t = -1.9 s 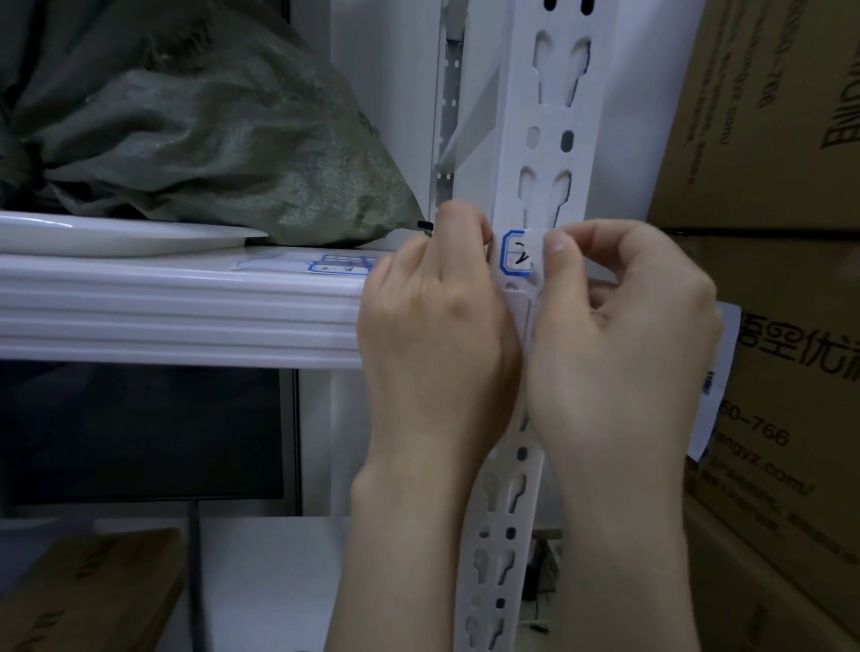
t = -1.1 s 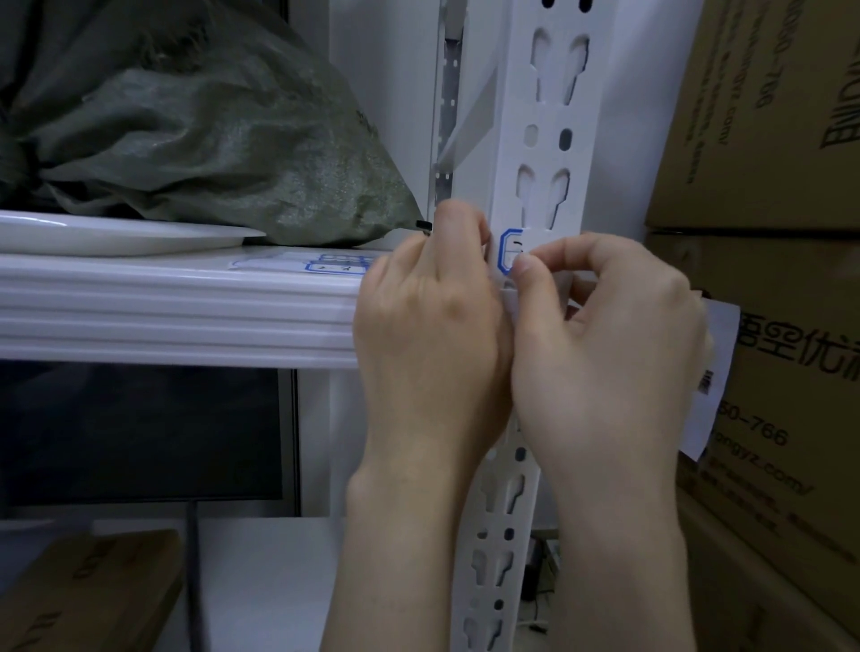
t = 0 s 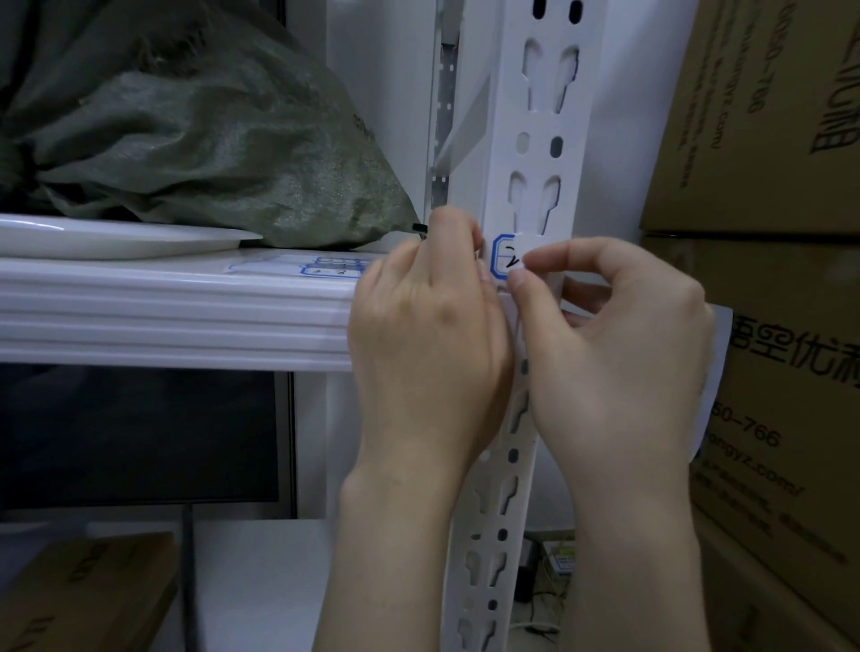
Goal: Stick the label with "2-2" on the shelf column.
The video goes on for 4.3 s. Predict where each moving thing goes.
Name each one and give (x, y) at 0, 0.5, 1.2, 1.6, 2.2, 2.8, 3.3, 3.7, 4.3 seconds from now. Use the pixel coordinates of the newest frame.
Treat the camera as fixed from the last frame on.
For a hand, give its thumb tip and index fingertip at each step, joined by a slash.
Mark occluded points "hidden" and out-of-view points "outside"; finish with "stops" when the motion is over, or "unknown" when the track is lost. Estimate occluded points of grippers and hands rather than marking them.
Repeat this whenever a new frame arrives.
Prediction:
small blue-bordered white label: (509, 255) (507, 254) (509, 256) (505, 255) (530, 258) (517, 255) (467, 220) (480, 207) (481, 198)
left hand: (471, 261)/(475, 254) (472, 255)/(471, 252) (474, 255)/(471, 252) (479, 257)/(472, 255) (477, 260)/(474, 248) (497, 250)/(501, 250) (438, 225)/(450, 230) (473, 236)/(466, 215) (478, 238)/(468, 200)
right hand: (508, 261)/(516, 251) (511, 249)/(514, 257) (529, 248)/(534, 249) (506, 256)/(509, 269) (549, 252)/(536, 259) (552, 246)/(510, 251) (525, 246)/(518, 224) (510, 249)/(512, 232) (504, 266)/(482, 253)

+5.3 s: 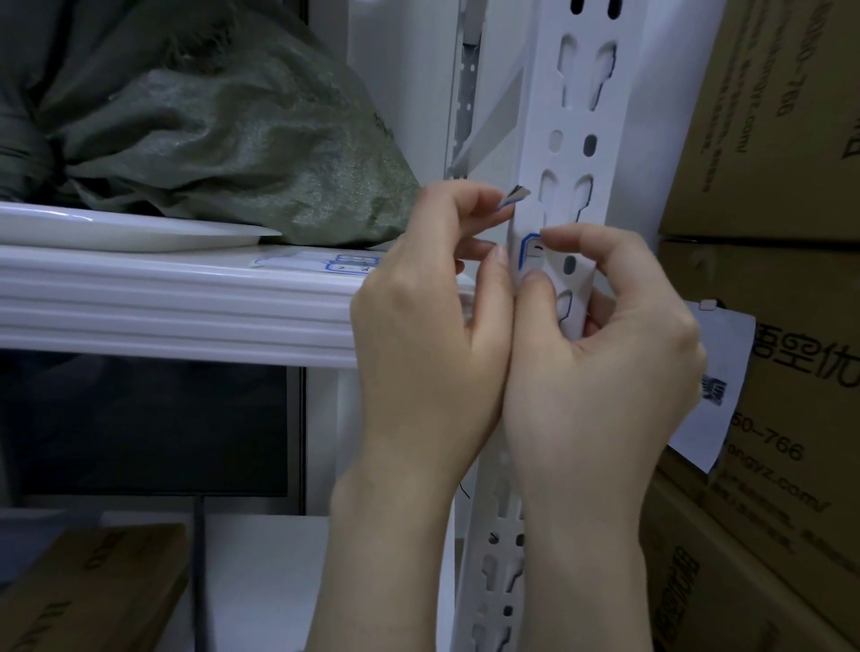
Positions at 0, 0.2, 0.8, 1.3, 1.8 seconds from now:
right hand: (531, 260)/(536, 227) (527, 256)/(533, 231) (548, 226)/(556, 222) (534, 217)/(542, 228) (544, 229)/(556, 236)

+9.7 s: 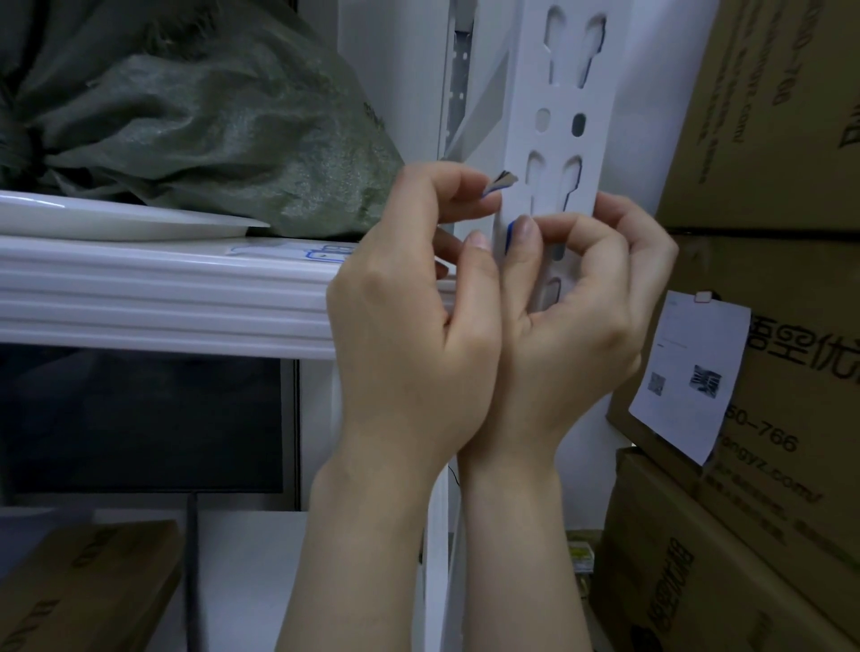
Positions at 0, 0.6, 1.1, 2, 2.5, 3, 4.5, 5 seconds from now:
small blue-bordered white label: (503, 182) (502, 183) (502, 183) (503, 184) (515, 207) (526, 229) (498, 199) (497, 210)
right hand: (531, 226)/(531, 241) (529, 227)/(541, 237) (548, 241)/(537, 255) (527, 237)/(525, 252) unknown

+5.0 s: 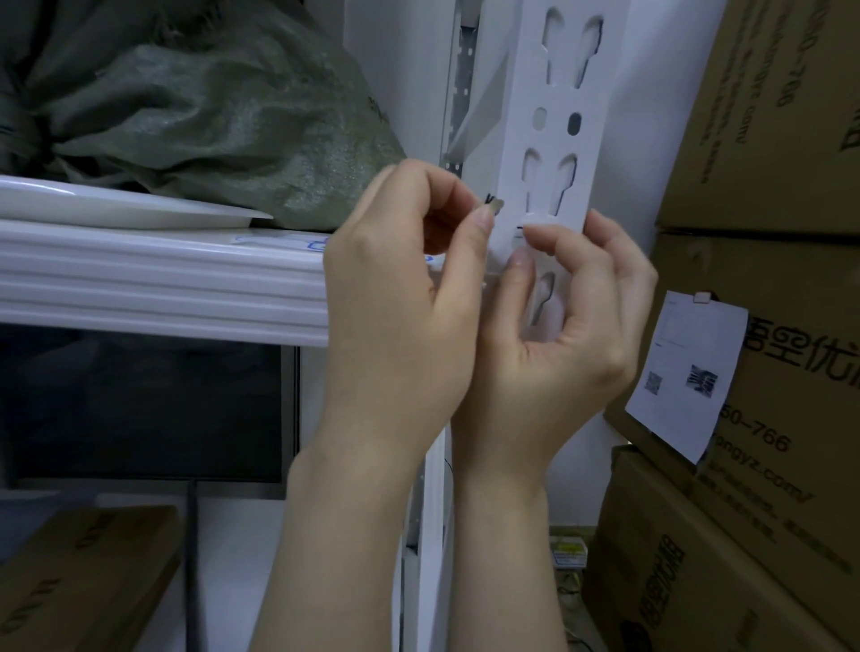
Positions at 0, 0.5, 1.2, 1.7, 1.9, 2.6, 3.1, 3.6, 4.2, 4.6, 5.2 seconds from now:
small blue-bordered white label: (493, 204) (498, 207) (498, 209) (499, 209) (500, 209) (510, 209) (524, 214) (519, 218) (519, 217) (480, 195) (486, 203)
left hand: (475, 201)/(469, 219) (475, 208)/(471, 221) (479, 206)/(478, 219) (481, 207)/(475, 220) (478, 204)/(473, 221) (488, 202)/(499, 212) (513, 213)/(520, 219) (505, 210)/(511, 229) (503, 212)/(505, 177) (473, 190)/(470, 162) (506, 213)/(490, 193)
right hand: (532, 261)/(530, 242) (510, 244)/(514, 258) (519, 237)/(525, 238) (533, 231)/(531, 242) (534, 229)/(528, 240) (548, 234)/(527, 235) (524, 243)/(514, 234) (520, 245)/(514, 229) (525, 233)/(528, 215) (479, 225)/(485, 192) (502, 189)/(501, 173)

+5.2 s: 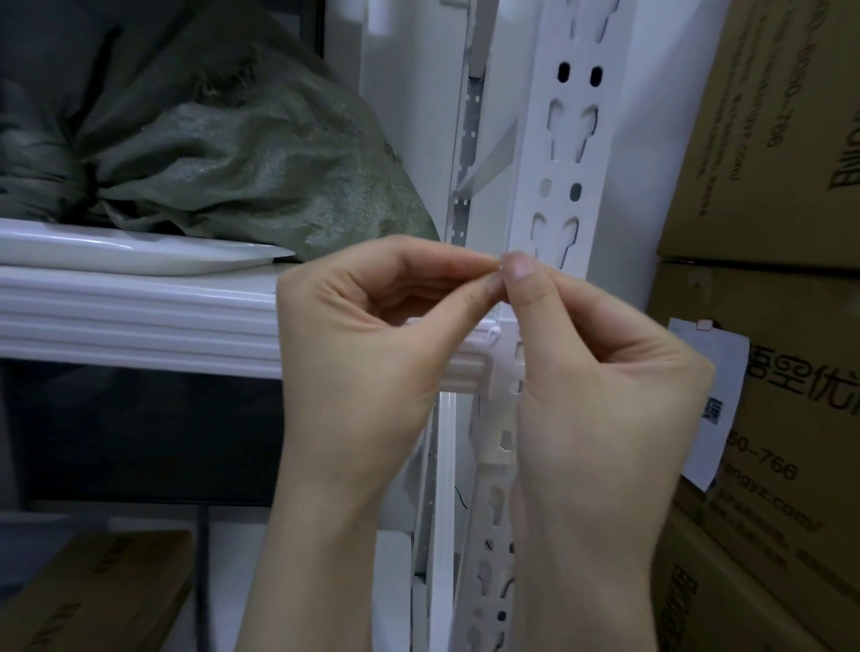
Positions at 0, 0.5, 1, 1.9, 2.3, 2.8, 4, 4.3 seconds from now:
small blue-bordered white label: (503, 270) (475, 280) (450, 277) (338, 251) (209, 243) hidden hidden hidden
left hand: (519, 278)/(506, 262) (475, 282)/(477, 255) (455, 287)/(459, 245) (339, 247)/(331, 208) (212, 241)/(200, 211) (137, 186)/(131, 191) (235, 228)/(235, 231) (273, 254)/(279, 268)
right hand: (515, 259)/(516, 248) (477, 283)/(497, 254) (455, 282)/(470, 266) (351, 283)/(368, 224) (255, 286)/(242, 231) (207, 200)/(164, 175) (276, 251)/(272, 218) (339, 320)/(352, 287)

